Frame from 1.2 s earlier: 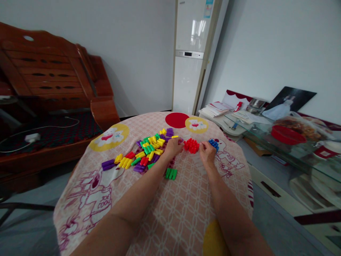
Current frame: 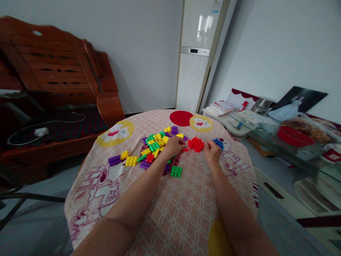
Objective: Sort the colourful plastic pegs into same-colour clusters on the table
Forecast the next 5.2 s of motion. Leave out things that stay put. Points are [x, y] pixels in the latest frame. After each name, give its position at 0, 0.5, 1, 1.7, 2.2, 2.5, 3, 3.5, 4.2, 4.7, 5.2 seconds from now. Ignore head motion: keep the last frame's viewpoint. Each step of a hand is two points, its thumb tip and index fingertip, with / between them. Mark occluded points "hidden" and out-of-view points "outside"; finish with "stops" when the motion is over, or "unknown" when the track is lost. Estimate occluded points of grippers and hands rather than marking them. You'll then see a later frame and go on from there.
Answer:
red peg block: [185, 150] [191, 146] [189, 152] [189, 152] [189, 151] [197, 148] [196, 147] hidden hidden hidden hidden
red peg block: [150, 158] [150, 158] [150, 158] [175, 141] [180, 144] [182, 146] [186, 149] [187, 147] [189, 144] hidden hidden
left hand: [184, 147]/[185, 148] [191, 145]/[189, 146] [151, 151]/[150, 151] [175, 139]/[175, 137] [164, 142]/[166, 143] [172, 141]/[173, 139] [186, 148]/[186, 145] [185, 147]/[186, 144] [187, 146]/[187, 143] [176, 140]/[177, 136] [169, 137]/[169, 132]
right hand: [206, 143]/[204, 145] [206, 143]/[204, 145] [206, 143]/[204, 145] [196, 145]/[195, 147] [188, 155]/[189, 153] [194, 149]/[193, 149] [196, 147]/[195, 146] [204, 143]/[203, 143] [208, 142]/[206, 142] stops

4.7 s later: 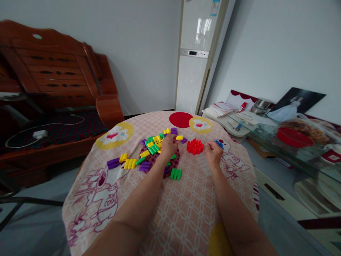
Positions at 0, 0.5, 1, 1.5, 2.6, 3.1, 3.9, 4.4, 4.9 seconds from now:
yellow peg block: [180, 138] [180, 138] [180, 138] [176, 150] [169, 155] [169, 155] [188, 167] [185, 166] [202, 159]
left hand: [176, 142]/[177, 137] [168, 138]/[168, 134] [182, 134]/[178, 130] [173, 146]/[175, 144] [163, 147]/[168, 145] [170, 152]/[170, 153] [184, 162]/[188, 163] [168, 160]/[170, 158] [166, 165]/[174, 162]
right hand: [207, 144]/[206, 144] [208, 144]/[206, 144] [207, 145]/[204, 145] [206, 146]/[203, 146] [204, 154]/[201, 154] [203, 154]/[201, 154] [191, 159]/[188, 159] [187, 165]/[189, 165] [204, 159]/[204, 158]

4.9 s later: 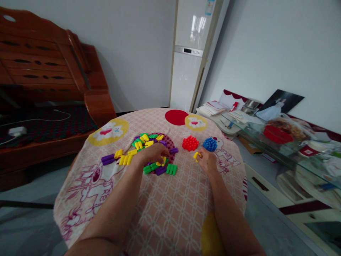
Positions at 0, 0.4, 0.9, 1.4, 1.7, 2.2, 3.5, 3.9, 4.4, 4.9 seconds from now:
yellow peg block: [197, 155] [197, 156] [209, 150] [219, 156] [221, 157] [221, 157] hidden hidden hidden hidden
yellow peg block: [161, 162] [184, 155] [187, 154] [190, 154] [191, 154] [192, 154] hidden hidden hidden hidden
yellow peg block: hidden [150, 144] [150, 144] [150, 144] [150, 144] [150, 144] hidden hidden [190, 151] [212, 154]
left hand: [162, 161]/[169, 159] [185, 155]/[183, 152] unknown
right hand: [199, 155]/[198, 154] [198, 150]/[199, 152] [207, 152]/[210, 154] [219, 151]/[221, 150] [196, 153]/[195, 155] [191, 155]/[190, 154] [210, 152]/[211, 151] [206, 152]/[205, 152] [192, 154]/[191, 160] [212, 154]/[212, 156]

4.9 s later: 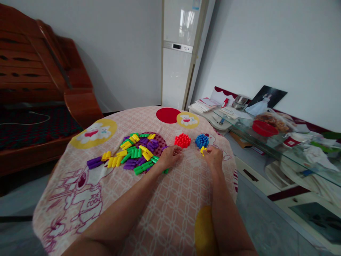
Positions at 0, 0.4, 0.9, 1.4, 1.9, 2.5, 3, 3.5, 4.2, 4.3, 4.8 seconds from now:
yellow peg block: [144, 149] [144, 149] [144, 149] [154, 148] [165, 146] [181, 153] [198, 148] [215, 154] [215, 154] [215, 155] hidden
left hand: [180, 155]/[182, 151] [179, 154]/[181, 151] [168, 148]/[171, 145] [147, 149]/[147, 149] [165, 149]/[169, 140] [182, 158]/[186, 150] [184, 160]/[187, 149] [179, 155]/[183, 148] [177, 154]/[181, 147] [177, 153]/[180, 147] [173, 150]/[176, 147]
right hand: [204, 150]/[204, 152] [207, 152]/[208, 153] [205, 149]/[208, 150] [199, 149]/[200, 152] [188, 152]/[187, 154] [182, 157]/[181, 154] [199, 150]/[198, 147] [216, 153]/[216, 154] [213, 157]/[215, 155] [213, 156]/[214, 154] [218, 152]/[219, 151]

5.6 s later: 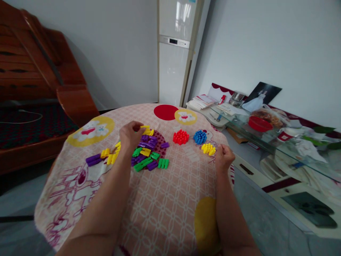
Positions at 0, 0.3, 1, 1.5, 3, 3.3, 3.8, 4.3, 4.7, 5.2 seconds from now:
yellow peg block: [145, 128] [182, 145] [211, 149] [211, 151] hidden hidden hidden hidden hidden hidden
yellow peg block: [151, 132] [151, 132] [151, 132] [151, 132] [151, 132] [151, 132] [157, 126] [193, 155] [208, 156] [210, 155]
left hand: [146, 130]/[144, 128] [183, 143]/[180, 144] [186, 151]/[185, 153] [185, 151]/[185, 152] [139, 145]/[140, 146] [150, 130]/[149, 126] [156, 129]/[157, 124] [189, 159]/[192, 155] [189, 161]/[192, 157] [189, 161]/[192, 159]
right hand: [219, 146]/[216, 146] [190, 152]/[190, 144] [208, 152]/[209, 151] [211, 154]/[212, 154] [211, 153]/[211, 155] [212, 153]/[211, 156] [219, 152]/[215, 155] [195, 158]/[194, 157] [210, 159]/[208, 157] [213, 158]/[214, 156]

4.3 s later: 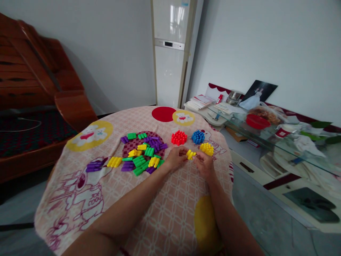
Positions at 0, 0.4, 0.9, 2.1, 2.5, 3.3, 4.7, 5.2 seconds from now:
yellow peg block: [191, 154] [206, 155] [208, 154] hidden hidden hidden hidden hidden
yellow peg block: [154, 162] [154, 162] [154, 162] [168, 154] [192, 155] [203, 154] stops
yellow peg block: [142, 147] [142, 147] [142, 147] [142, 147] [142, 147] [142, 147] [141, 147] [157, 137]
left hand: [187, 159]/[190, 155] [188, 161]/[191, 157] [188, 161]/[191, 159] [171, 155]/[170, 154] [192, 156]/[190, 156] [193, 161]/[192, 159] [142, 152]/[143, 148] [155, 138]/[157, 136]
right hand: [193, 158]/[192, 157] [208, 158]/[207, 157] [212, 157]/[212, 155] [214, 155]/[213, 155] [194, 160]/[193, 159] [205, 155]/[204, 157] [207, 155]/[206, 155] [211, 154]/[209, 154]

